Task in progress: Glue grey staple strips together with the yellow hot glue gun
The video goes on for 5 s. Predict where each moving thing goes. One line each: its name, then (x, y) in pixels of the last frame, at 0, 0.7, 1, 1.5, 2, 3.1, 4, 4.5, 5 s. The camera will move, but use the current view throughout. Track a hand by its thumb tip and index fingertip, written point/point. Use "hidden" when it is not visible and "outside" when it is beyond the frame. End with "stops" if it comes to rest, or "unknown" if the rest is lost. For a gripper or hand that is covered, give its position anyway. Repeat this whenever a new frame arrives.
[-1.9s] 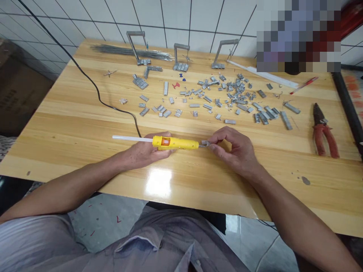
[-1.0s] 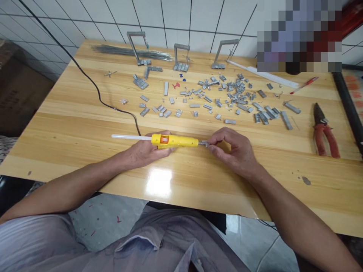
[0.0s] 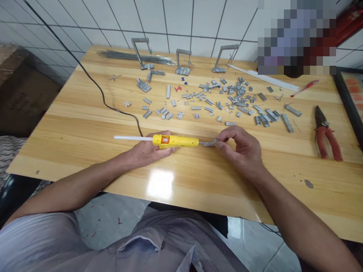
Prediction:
yellow hot glue gun: (173, 141) (120, 100) (120, 102) stops
long grey staple strip: (209, 144) (209, 144) (209, 144) (214, 144) (200, 148) (193, 146) stops
short grey staple strip: (215, 141) (219, 139) (225, 136) (251, 118) (234, 131) (203, 147) stops
left hand: (178, 149)/(172, 148) (114, 111)/(115, 103) (116, 101)/(114, 98) (206, 143)/(220, 144) (196, 145)/(206, 144) (195, 146)/(195, 146) stops
right hand: (219, 141)/(219, 144) (220, 140)/(221, 142) (226, 135)/(227, 137) (251, 120)/(252, 119) (235, 133)/(235, 133) (206, 147)/(204, 146) stops

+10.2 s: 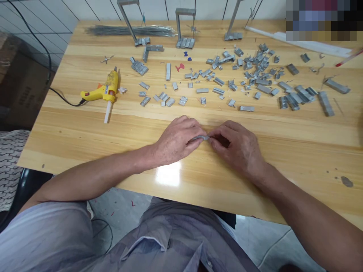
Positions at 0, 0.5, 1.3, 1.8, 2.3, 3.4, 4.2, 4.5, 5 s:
left hand: (203, 138)/(205, 137) (202, 138)/(205, 137) (202, 138)/(205, 137) (202, 138)/(204, 137) (203, 138)/(204, 137) (197, 126)/(190, 125) (190, 116)/(188, 114) (190, 117)/(187, 120) (191, 118)/(186, 123)
right hand: (211, 137)/(209, 137) (211, 137)/(209, 137) (214, 138)/(210, 137) (212, 138)/(210, 138) (212, 137)/(210, 138) (220, 134)/(217, 132) (224, 132)/(221, 130) stops

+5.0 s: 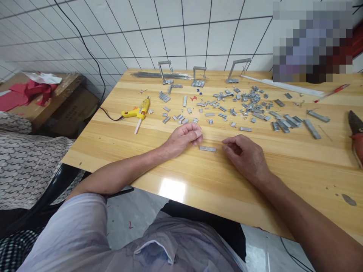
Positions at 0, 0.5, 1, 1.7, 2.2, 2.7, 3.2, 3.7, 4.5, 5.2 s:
yellow hot glue gun: (142, 110) (142, 110) (142, 110) (142, 110) (142, 110) (143, 110) (144, 110) (143, 110) (141, 128) (142, 126)
left hand: (203, 132)/(198, 136) (203, 133)/(199, 135) (203, 135)/(197, 136) (205, 138)/(199, 136) (193, 118)/(188, 118) (147, 110)/(152, 111) (142, 107)/(146, 108) (131, 118)/(138, 108) (124, 132)/(136, 125) (124, 130)/(136, 124)

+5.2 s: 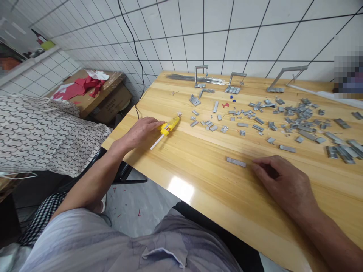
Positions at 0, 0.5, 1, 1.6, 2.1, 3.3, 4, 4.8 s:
yellow hot glue gun: (170, 126) (168, 123) (167, 122) (166, 122) (164, 120) (175, 116) stops
left hand: (154, 127)/(165, 123) (154, 124)/(163, 120) (155, 125)/(162, 120) (154, 125)/(162, 121) (152, 124)/(159, 119) (231, 161)/(231, 163) (238, 160)/(233, 160) (236, 161)/(236, 159)
right hand: (254, 165)/(254, 164) (255, 165)/(254, 164) (254, 164)/(254, 164) (255, 165)/(255, 164) (254, 164)/(254, 164) (261, 164)/(256, 163) (261, 165)/(254, 164) (255, 169)/(249, 170)

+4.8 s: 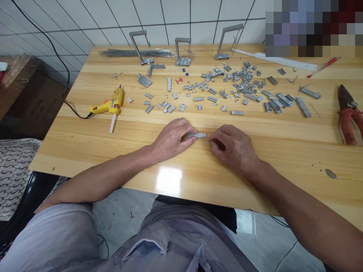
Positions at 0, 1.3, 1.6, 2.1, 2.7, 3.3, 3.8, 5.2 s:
left hand: (197, 137)/(197, 135) (195, 138)/(195, 136) (200, 140)/(199, 139) (201, 143)/(200, 136) (196, 145)/(197, 141) (193, 140)/(195, 139) (196, 141)/(200, 133) (194, 138)/(195, 136)
right hand: (214, 139)/(211, 141) (214, 139)/(211, 143) (220, 134)/(218, 135) (211, 139)/(208, 138) (211, 142)/(208, 140) (211, 140)/(208, 139) (214, 140)/(209, 137) (212, 137)/(208, 135)

